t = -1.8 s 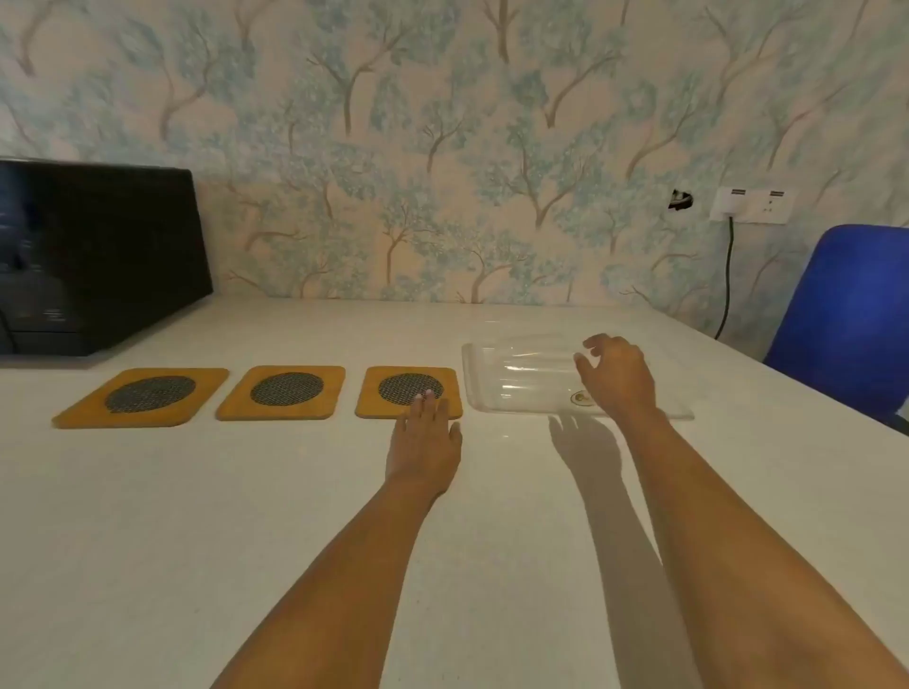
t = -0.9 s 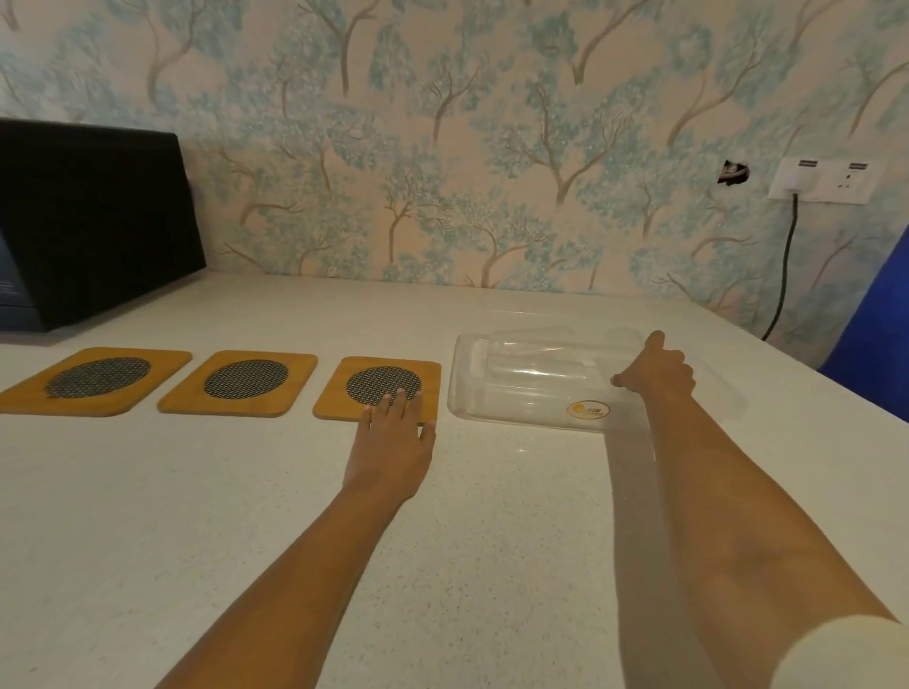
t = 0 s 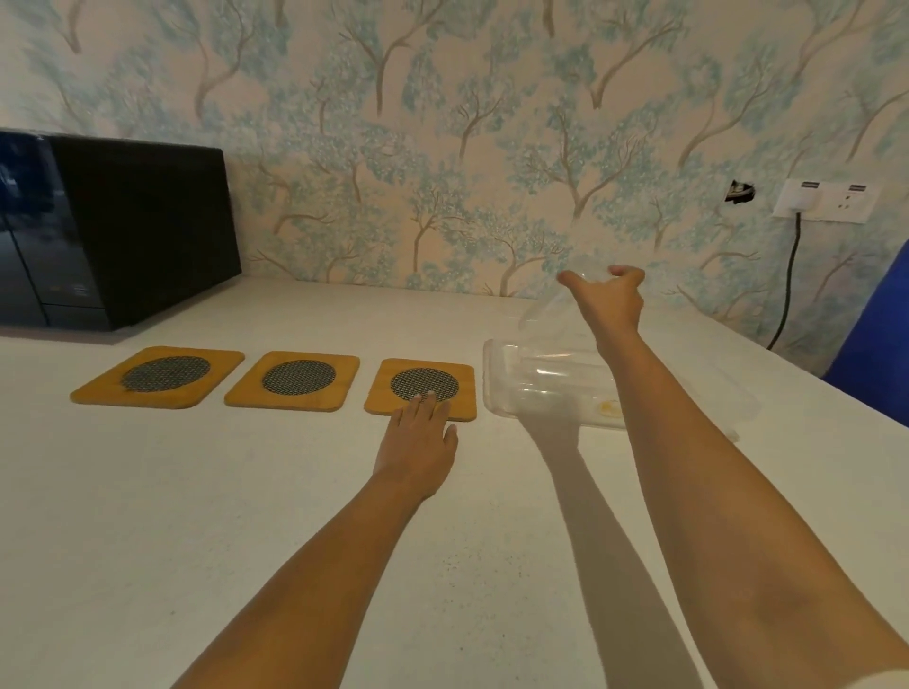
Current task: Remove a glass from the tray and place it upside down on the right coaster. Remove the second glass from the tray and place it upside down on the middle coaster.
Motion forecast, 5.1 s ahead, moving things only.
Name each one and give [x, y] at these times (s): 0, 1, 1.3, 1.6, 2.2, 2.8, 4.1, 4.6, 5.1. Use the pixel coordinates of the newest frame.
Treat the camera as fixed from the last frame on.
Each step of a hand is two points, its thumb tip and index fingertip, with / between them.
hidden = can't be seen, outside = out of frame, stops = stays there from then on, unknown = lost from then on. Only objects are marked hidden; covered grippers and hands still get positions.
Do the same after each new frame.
clear drinking glass: [562, 308] [429, 331] [418, 340] [418, 342] [422, 347] stops
clear drinking glass: [557, 375] [557, 375] [557, 375] [557, 375] [557, 375] [557, 375] [557, 375] [552, 367] [547, 337]
left hand: [450, 422]/[444, 393] [387, 422]/[381, 388] [387, 419]/[382, 388] [392, 420]/[384, 391] [391, 422]/[383, 388] [386, 424]/[380, 390] [492, 425]/[480, 393] [493, 425]/[480, 391] [501, 412]/[488, 386]
right hand: [560, 271]/[608, 270] [407, 290]/[455, 278] [394, 303]/[441, 287] [393, 308]/[442, 291] [395, 322]/[445, 297] [416, 356]/[478, 306] [549, 379]/[553, 355] [555, 392]/[543, 356] [546, 362]/[545, 311]

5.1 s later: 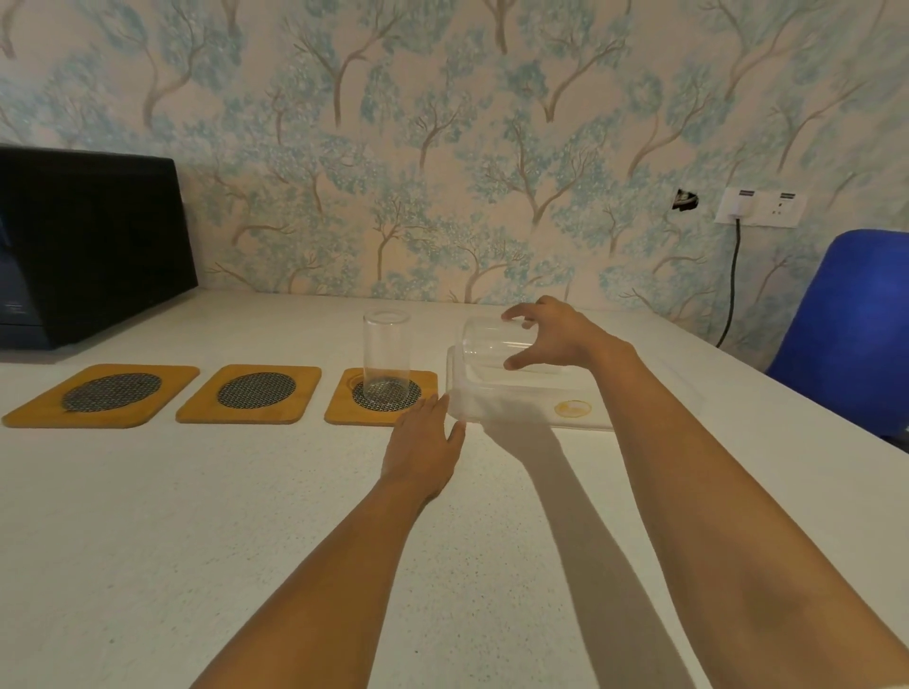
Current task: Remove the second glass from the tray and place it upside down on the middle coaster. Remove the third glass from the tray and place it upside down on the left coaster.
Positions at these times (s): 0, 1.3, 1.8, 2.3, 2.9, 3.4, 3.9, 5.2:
clear drinking glass: [503, 341] [235, 353] [218, 350] [227, 351] [239, 352] [247, 354] stops
left hand: [462, 416]/[450, 391] [265, 313]/[226, 301] [246, 319]/[205, 298] [252, 324]/[209, 301] [260, 329]/[220, 307] [264, 331]/[223, 309] [261, 360]/[227, 322] [449, 416]/[441, 389]
right hand: [504, 365]/[503, 316] [379, 373]/[398, 365] [402, 410]/[415, 409] [407, 411]/[420, 413] [405, 413]/[421, 409] [405, 413]/[420, 408] [404, 416]/[419, 412] [562, 358]/[566, 336]

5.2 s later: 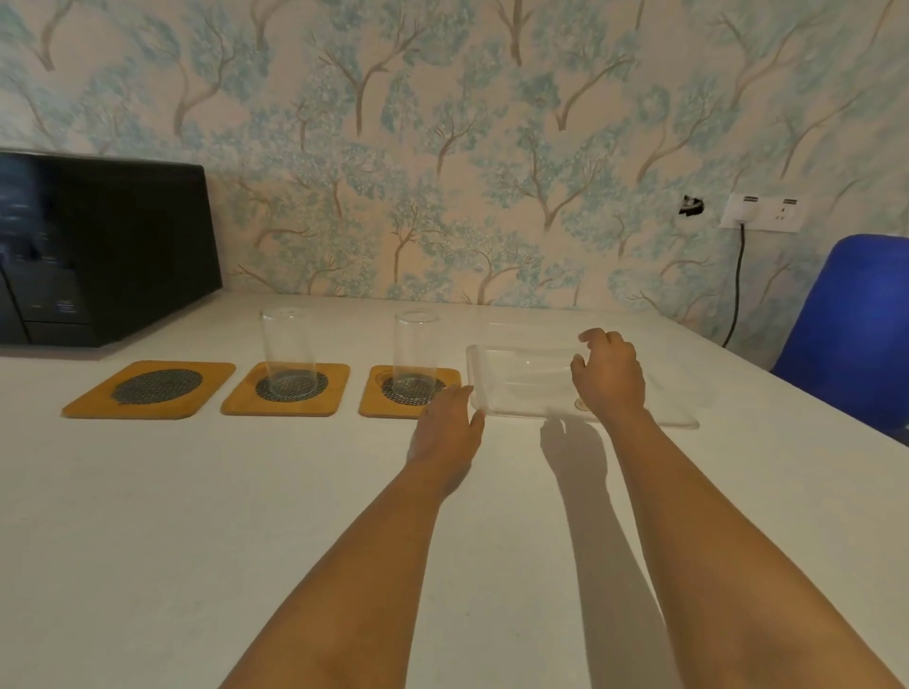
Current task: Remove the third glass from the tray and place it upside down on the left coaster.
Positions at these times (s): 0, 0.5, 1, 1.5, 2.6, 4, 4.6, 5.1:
clear drinking glass: [547, 364] [547, 364] [533, 364] [542, 338] [448, 347] [172, 327] [157, 338] [150, 343]
left hand: [480, 408]/[470, 384] [498, 415]/[478, 385] [499, 416]/[480, 389] [499, 418]/[480, 390] [361, 461]/[354, 432] [156, 424]/[146, 399] stops
right hand: [584, 355]/[587, 335] [545, 366]/[540, 335] [542, 378]/[522, 346] [532, 351]/[549, 309] [452, 306]/[497, 309] [143, 297]/[215, 285] [127, 312]/[190, 298] [114, 321]/[177, 299]

